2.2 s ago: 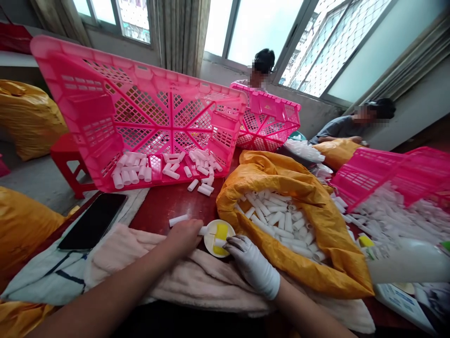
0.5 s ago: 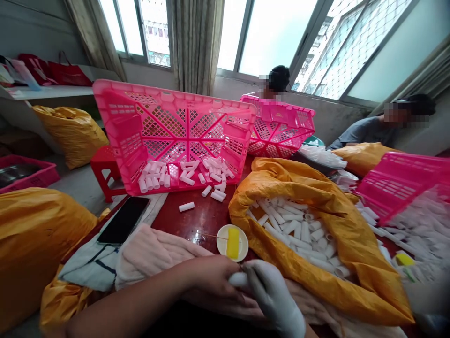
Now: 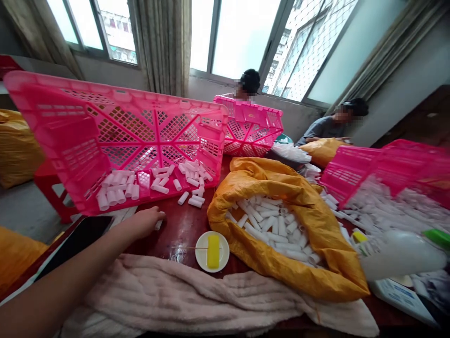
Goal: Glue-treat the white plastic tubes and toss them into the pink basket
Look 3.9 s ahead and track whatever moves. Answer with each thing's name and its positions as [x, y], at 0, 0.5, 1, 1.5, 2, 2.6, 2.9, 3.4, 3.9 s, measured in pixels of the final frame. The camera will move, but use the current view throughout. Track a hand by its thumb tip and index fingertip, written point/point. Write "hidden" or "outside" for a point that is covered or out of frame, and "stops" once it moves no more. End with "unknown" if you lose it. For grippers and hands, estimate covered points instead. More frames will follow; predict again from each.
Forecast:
white plastic tube: [159, 223] [191, 243] [192, 247] [191, 247] [190, 242] [192, 246] [192, 246] [192, 245] [191, 248]
slim white plastic tube: hidden hidden [230, 239] [230, 240] [229, 247] [220, 232] [217, 235] stops
yellow sponge on a stick: [213, 252] [213, 252] [213, 252] [213, 252] [217, 239] [215, 252] stops
left hand: [157, 221]/[165, 223] [190, 247]/[188, 246] [198, 249]/[193, 252] [198, 249]/[192, 253] [196, 243]/[190, 248] [197, 248]/[191, 250] stops

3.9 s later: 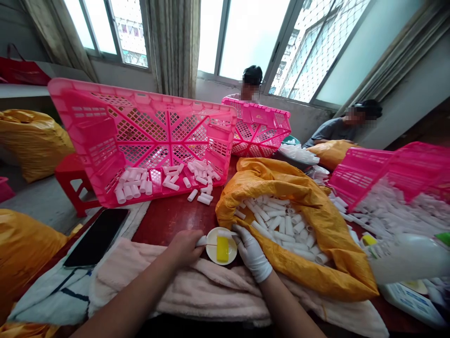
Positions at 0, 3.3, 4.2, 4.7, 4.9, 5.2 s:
white plastic tube: [192, 195] [201, 237] [202, 236] stops
slim white plastic tube: hidden hidden [224, 236] [226, 243] [223, 252] [220, 254]

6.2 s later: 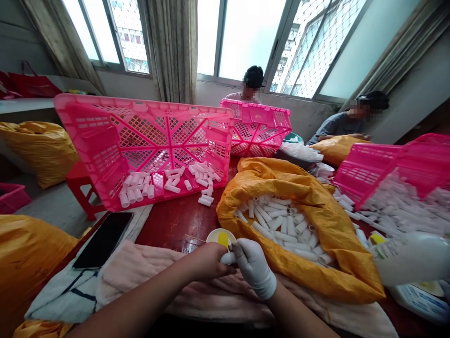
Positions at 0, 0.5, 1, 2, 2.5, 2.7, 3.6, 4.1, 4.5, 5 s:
white plastic tube: [205, 202] [207, 201] [206, 212] [204, 237] [204, 235] [206, 235] [215, 253] [229, 254] [241, 266] hidden
slim white plastic tube: hidden hidden hidden [223, 242] [221, 257] [225, 240] [234, 244] [237, 249] hidden hidden
left hand: [235, 273]/[228, 269] [206, 208]/[211, 204] unknown

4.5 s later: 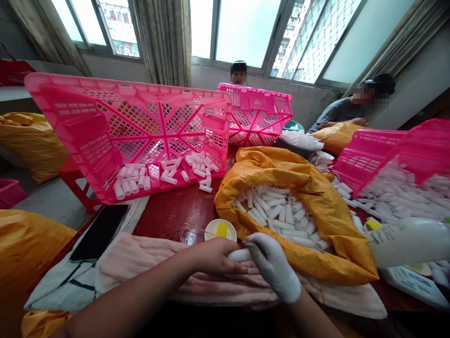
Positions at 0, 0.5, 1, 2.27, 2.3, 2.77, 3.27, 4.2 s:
white plastic tube: [205, 189] [206, 194] [199, 226] [203, 227] [203, 227] [204, 226] [228, 244] hidden
slim white plastic tube: hidden hidden hidden [221, 239] [221, 242] [221, 236] [236, 239] hidden
left hand: [243, 269]/[239, 262] [208, 195]/[204, 192] [198, 229]/[199, 230] [204, 232]/[200, 231] [204, 232]/[200, 231] [205, 230]/[203, 228] [229, 250]/[219, 248] [207, 186]/[208, 185]

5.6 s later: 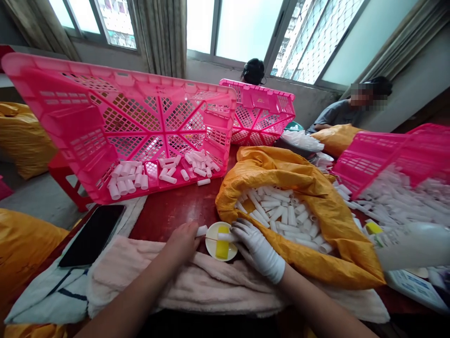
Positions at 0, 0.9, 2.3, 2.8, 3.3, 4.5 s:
white plastic tube: [203, 182] [203, 182] [204, 203] [200, 231] [207, 228] [208, 230]
left hand: [201, 234]/[198, 235] [203, 235]/[204, 233] [203, 202]/[203, 202] [201, 235]/[198, 232] [207, 232]/[204, 228] [210, 236]/[210, 226]
right hand: [237, 241]/[228, 234] [244, 232]/[242, 222] [284, 231]/[277, 230] [250, 201]/[254, 200] [235, 233]/[226, 231] [248, 233]/[246, 226]

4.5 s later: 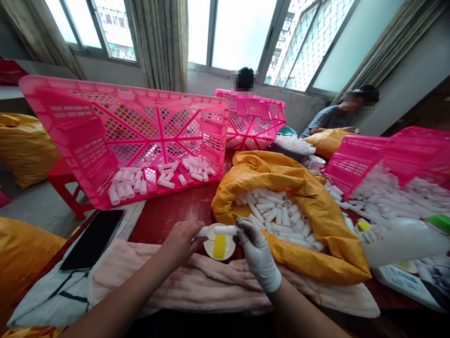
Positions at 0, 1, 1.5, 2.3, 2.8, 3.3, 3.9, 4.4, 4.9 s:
white plastic tube: [166, 183] [170, 184] [183, 208] [200, 237] [200, 236] [201, 235] [200, 232] [222, 244] [231, 253]
slim white plastic tube: hidden hidden hidden [227, 223] [224, 234] [222, 247] [217, 247] [229, 241] [239, 249]
left hand: [205, 237]/[205, 228] [167, 188]/[174, 180] [185, 213]/[184, 213] [203, 241]/[198, 242] [203, 240]/[198, 240] [203, 239]/[198, 239] [203, 236]/[200, 233] [224, 249]/[218, 246] [236, 261]/[228, 260]

